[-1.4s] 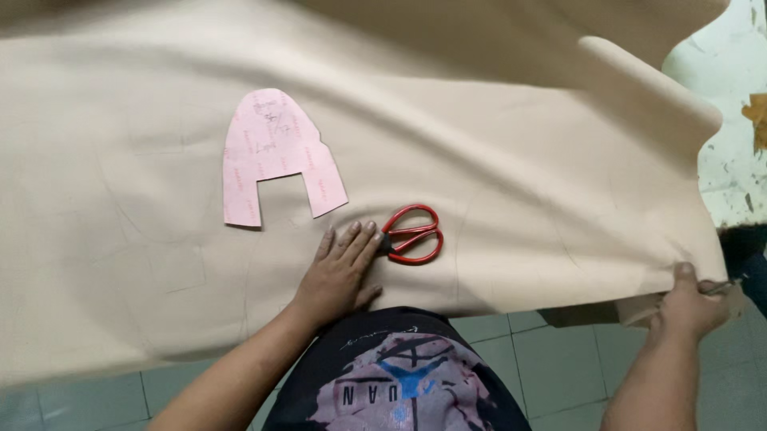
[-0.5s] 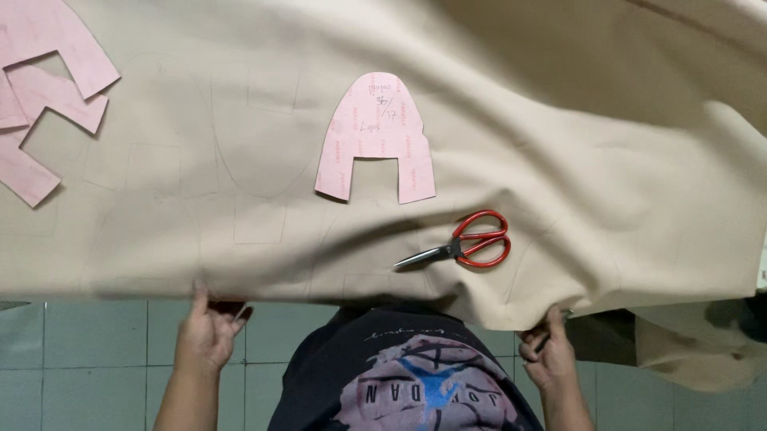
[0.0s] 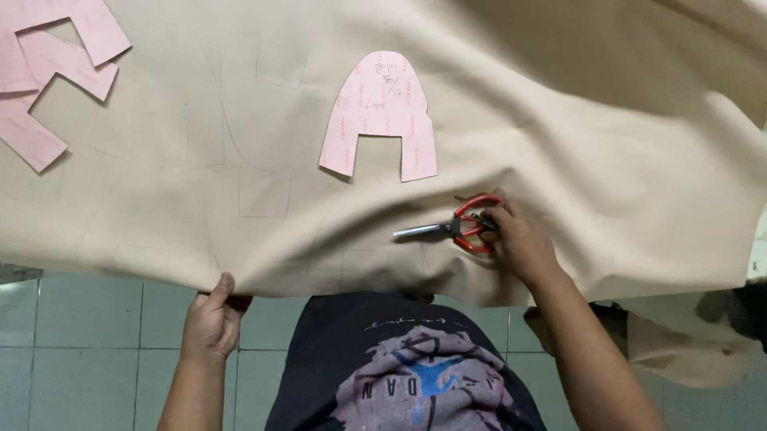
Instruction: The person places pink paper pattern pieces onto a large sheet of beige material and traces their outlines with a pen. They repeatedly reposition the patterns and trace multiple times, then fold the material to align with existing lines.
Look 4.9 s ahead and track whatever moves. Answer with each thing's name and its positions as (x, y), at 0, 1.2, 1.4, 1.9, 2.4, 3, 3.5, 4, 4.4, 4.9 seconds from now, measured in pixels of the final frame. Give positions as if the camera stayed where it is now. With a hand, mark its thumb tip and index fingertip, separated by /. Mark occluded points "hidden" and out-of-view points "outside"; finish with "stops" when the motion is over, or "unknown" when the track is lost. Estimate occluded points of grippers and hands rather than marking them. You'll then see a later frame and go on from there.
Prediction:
pink U-shaped paper pattern: (381, 110) (381, 110) (381, 110) (381, 110) (367, 125) (294, 124) (492, 168) (479, 152) stops
red-handled scissors: (461, 226) (446, 99) (446, 99) (446, 99) (446, 99) (511, 72) (522, 69) stops
dark green pen: (485, 221) (579, 133) (727, 168) outside (530, 179) (523, 74) (563, 163) (539, 144) stops
large beige material sheet: (431, 156) (419, 156) (426, 148) (448, 163) (419, 145) stops
left hand: (225, 273)/(233, 269) (227, 281)/(197, 305) (255, 258)/(201, 243) (339, 179)/(289, 148) (325, 176)/(295, 148) (251, 173)/(253, 168) (412, 162)/(425, 162) (426, 178)/(415, 132) stops
right hand: (484, 236)/(486, 213) (570, 137)/(592, 116) (690, 169)/(742, 168) (719, 178)/(734, 188) (522, 180)/(525, 167) (519, 81)/(538, 62) (527, 169)/(525, 168) (510, 157)/(522, 161) (509, 159)/(523, 163) (511, 165)/(526, 168)

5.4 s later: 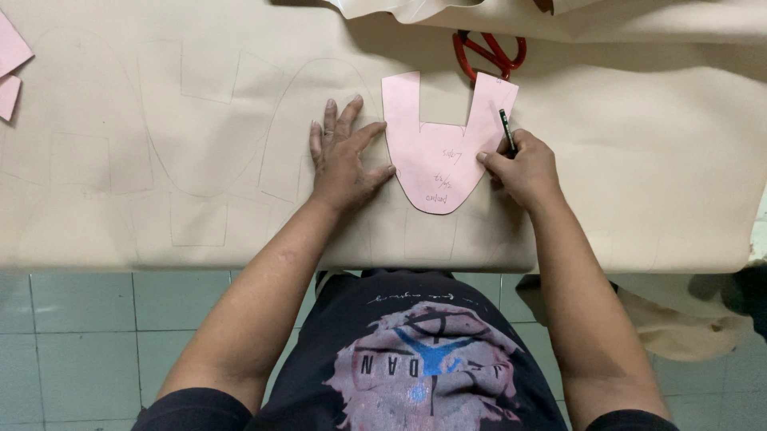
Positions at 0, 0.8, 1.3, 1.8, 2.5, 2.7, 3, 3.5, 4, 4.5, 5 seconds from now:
red-handled scissors: (488, 55) (488, 55) (488, 55) (488, 55) (488, 55) (488, 55) (489, 35) (505, 33) stops
dark green pen: (508, 134) (501, 137) (496, 138) (495, 138) (501, 134) (524, 73) (500, 19) (416, 106) (391, 145) (392, 54) (401, 46)
left hand: (393, 173)/(385, 130) (392, 173)/(384, 131) (392, 174)/(384, 129) (392, 173)/(384, 130) (399, 172)/(409, 159) (415, 173)/(414, 163) (417, 181)/(426, 161) (435, 198)/(434, 168) (444, 210)/(449, 188) (435, 133)/(425, 109) (426, 133)/(405, 107)
right hand: (482, 156)/(499, 160) (482, 158)/(500, 161) (479, 159)/(499, 163) (479, 159)/(499, 160) (478, 160)/(500, 161) (496, 86)/(514, 81) (510, 29)/(508, 17) (409, 124)/(416, 124) (384, 162)/(397, 157) (380, 71)/(389, 71) (385, 60)/(391, 58)

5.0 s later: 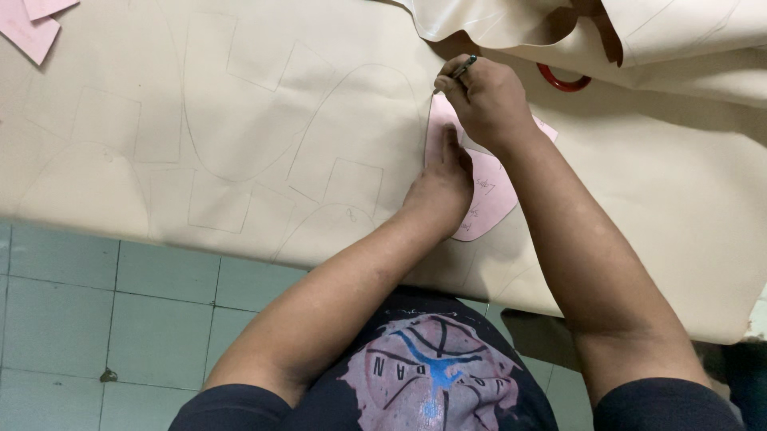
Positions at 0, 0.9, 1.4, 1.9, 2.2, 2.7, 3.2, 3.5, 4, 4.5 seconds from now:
pink U-shaped paper pattern: (483, 176) (483, 176) (483, 176) (483, 176) (483, 176) (483, 176) (483, 176) (483, 176) (486, 180) (579, 198)
dark green pen: (459, 71) (500, 145) (550, 99) (566, 102) (598, 127) (543, 223) (474, 257) (442, 196) (561, 144) (643, 206)
left hand: (463, 159)/(445, 128) (447, 192)/(451, 163) (457, 187)/(498, 157) (454, 192)/(502, 153) (453, 189)/(502, 153) (462, 186)/(505, 150) (449, 205)/(451, 151) (432, 150)/(446, 151) (442, 171)/(418, 151) (535, 202)/(553, 205)
right hand: (439, 81)/(445, 80) (485, 146)/(485, 143) (529, 101)/(536, 102) (550, 101)/(549, 103) (583, 123)/(581, 126) (531, 215)/(535, 211) (461, 250)/(467, 245) (428, 193)/(434, 186) (552, 157)/(553, 127) (617, 212)/(600, 205)

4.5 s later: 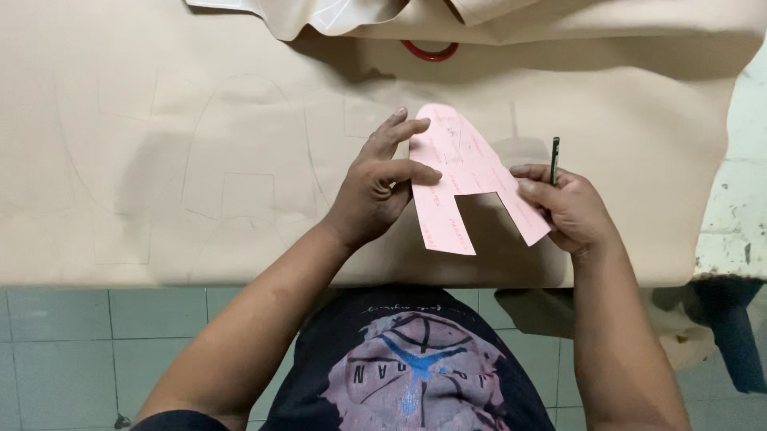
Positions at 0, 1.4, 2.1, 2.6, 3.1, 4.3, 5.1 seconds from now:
pink U-shaped paper pattern: (470, 170) (484, 164) (483, 166) (481, 166) stops
dark green pen: (554, 165) (547, 157) (540, 162) (542, 164) (548, 166) (533, 184) (538, 187)
left hand: (418, 182)/(433, 182) (412, 224)/(416, 204) (412, 226)/(415, 209) (413, 226)/(414, 213) (411, 226)/(414, 213) (405, 227)/(410, 197) (403, 226)/(411, 200)
right hand: (529, 177)/(516, 172) (529, 183)/(537, 176) (526, 185)/(532, 170) (525, 185)/(530, 167) (525, 185)/(529, 169) (520, 240)/(525, 165) (521, 229)/(526, 171)

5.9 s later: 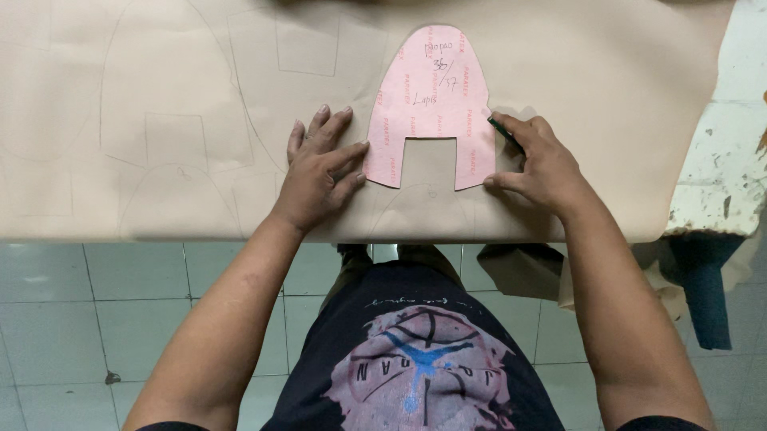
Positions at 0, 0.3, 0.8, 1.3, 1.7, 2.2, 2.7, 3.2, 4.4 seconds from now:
dark green pen: (505, 133) (502, 134) (500, 137) (512, 119) (373, 136) (378, 84) (518, 53) (536, 188) (489, 151)
left hand: (365, 180)/(368, 151) (364, 179)/(367, 151) (355, 177)/(359, 148) (482, 188)/(488, 136) (481, 193)/(482, 146) (475, 185)/(477, 142) (462, 167)/(488, 138) (456, 168)/(458, 132) (430, 131)/(451, 105)
right hand: (489, 187)/(495, 115) (488, 186)/(493, 116) (485, 187)/(490, 118) (499, 149)/(504, 115) (365, 149)/(370, 143) (368, 93)/(380, 89) (504, 54)/(505, 53) (522, 185)/(526, 180) (473, 148)/(481, 143)

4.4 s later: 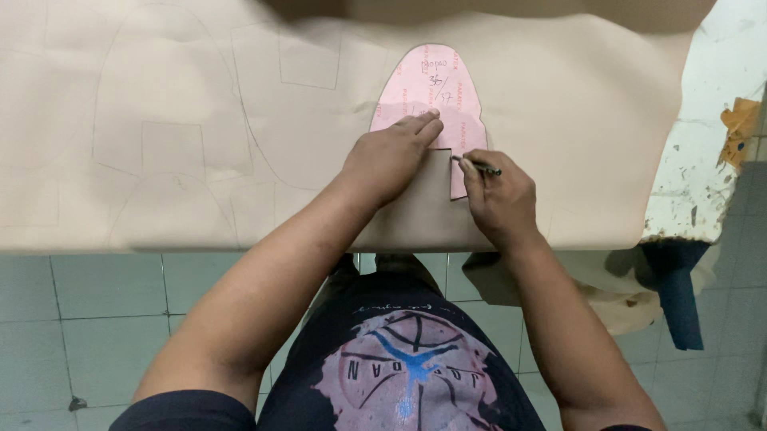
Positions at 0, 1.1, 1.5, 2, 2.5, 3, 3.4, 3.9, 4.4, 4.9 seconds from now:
pink U-shaped paper pattern: (428, 117) (428, 117) (428, 117) (428, 117) (577, 153) (553, 144) stops
dark green pen: (477, 165) (436, 212) (422, 215) (470, 194) (584, 144) (600, 134) (581, 130) stops
left hand: (418, 145)/(438, 120) (395, 152)/(440, 115) (402, 156)/(452, 116) (402, 155)/(424, 120) (441, 156)/(457, 141) (466, 149)/(454, 89) (468, 142)/(463, 69) (466, 147)/(470, 77) (458, 133)/(464, 81) (463, 133)/(467, 82)
right hand: (462, 162)/(469, 158) (423, 213)/(424, 206) (409, 213)/(411, 205) (459, 192)/(453, 186) (588, 137)/(558, 137) (569, 143)/(579, 145) (559, 148)/(584, 121) (561, 151)/(599, 83) stops

